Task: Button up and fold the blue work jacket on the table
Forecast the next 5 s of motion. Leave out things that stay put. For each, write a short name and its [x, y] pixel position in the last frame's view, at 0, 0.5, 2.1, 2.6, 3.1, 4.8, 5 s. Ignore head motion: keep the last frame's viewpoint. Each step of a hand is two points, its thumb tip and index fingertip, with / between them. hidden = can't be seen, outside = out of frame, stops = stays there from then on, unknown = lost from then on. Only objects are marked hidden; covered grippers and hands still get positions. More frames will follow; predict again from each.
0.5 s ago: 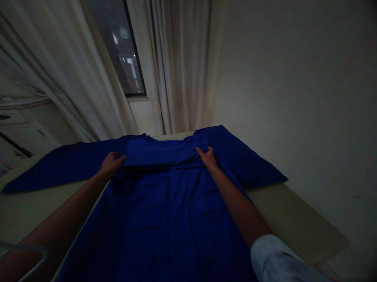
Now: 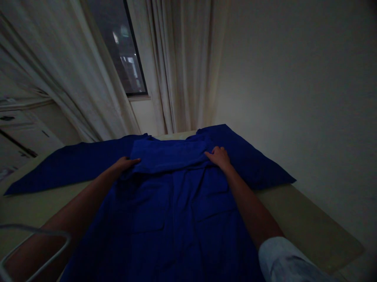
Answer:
blue work jacket with yellow stripes: [171, 202] [170, 213] [172, 177] [160, 225] [144, 258] [263, 161] [258, 161]
left hand: [140, 159]/[132, 158] [131, 171]/[120, 167] unknown
right hand: [206, 153]/[211, 151] [211, 138]/[211, 137] [235, 181]/[245, 176] [247, 206]/[249, 190] [230, 190]/[246, 179] unknown

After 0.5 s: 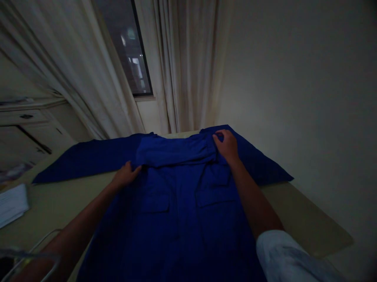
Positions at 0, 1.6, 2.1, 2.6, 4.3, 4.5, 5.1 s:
blue work jacket with yellow stripes: [176, 200] [178, 170] [169, 203] [158, 222] [260, 155] [255, 155] [245, 156]
right hand: [213, 136]/[213, 135] [235, 176]/[244, 172] [245, 198]/[248, 185] [229, 183]/[245, 175] unknown

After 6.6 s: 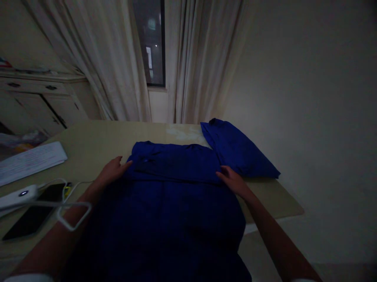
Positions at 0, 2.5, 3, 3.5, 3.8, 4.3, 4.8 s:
blue work jacket with yellow stripes: [171, 205] [184, 176] [182, 172] [181, 180] [179, 181] [181, 181] [179, 185]
right hand: [216, 172]/[219, 167] [219, 153]/[216, 152] [217, 154]/[214, 154] stops

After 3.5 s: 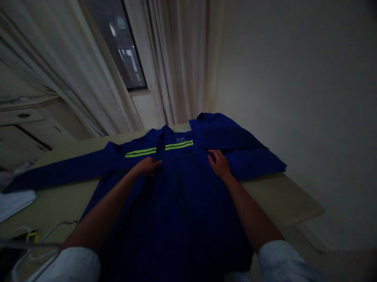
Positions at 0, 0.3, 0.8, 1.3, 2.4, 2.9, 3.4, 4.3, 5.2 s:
blue work jacket with yellow stripes: [171, 196] [167, 199] [166, 201] [167, 206] [172, 200] [173, 198] [174, 196] [171, 198] [172, 199]
left hand: [165, 162]/[156, 169] [162, 186]/[157, 198] [183, 265]/[186, 235] [173, 189]/[169, 180] [178, 170]/[176, 161] [173, 166]/[169, 159] [174, 167]/[174, 160] [174, 167]/[173, 160] [161, 151]/[167, 150]
right hand: [209, 156]/[207, 151] [209, 155]/[207, 151] [209, 155]/[207, 153] [208, 155]/[206, 153] [208, 156]/[207, 153] [206, 155]/[205, 151] [159, 153]/[157, 151] [165, 155]/[159, 152] [165, 164]/[163, 166]

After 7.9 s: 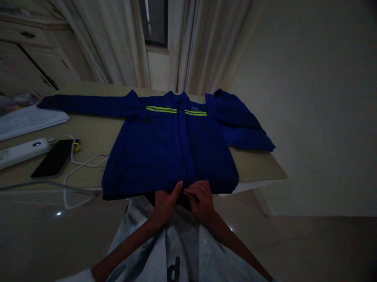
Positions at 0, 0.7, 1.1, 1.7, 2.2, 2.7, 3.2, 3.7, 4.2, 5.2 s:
left hand: [182, 182]/[179, 189] [179, 188]/[176, 189] [179, 189]/[176, 190] [188, 176]/[185, 177] [184, 184]/[182, 186] [186, 188]/[182, 190] [183, 189]/[181, 192] [184, 195]/[180, 197] [185, 195]/[182, 197] [184, 189]/[181, 193]
right hand: [187, 190]/[184, 192] [184, 195]/[182, 190] [195, 188]/[192, 186] [194, 177]/[190, 171] [191, 190]/[186, 186] [189, 191]/[184, 185] [185, 191]/[186, 190] [186, 188]/[185, 190] [184, 189]/[184, 192] [183, 187]/[183, 189]

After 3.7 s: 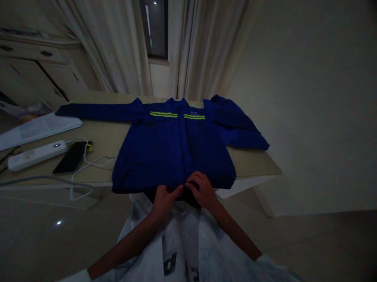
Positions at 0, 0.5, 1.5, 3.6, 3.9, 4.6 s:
blue work jacket with yellow stripes: [178, 144] [178, 144] [179, 144] [175, 157] [177, 155] [174, 155]
right hand: [187, 181]/[187, 183] [186, 183]/[186, 186] [185, 181]/[185, 182] [180, 113]/[182, 109] [184, 120]/[189, 117] [170, 124]/[171, 118]

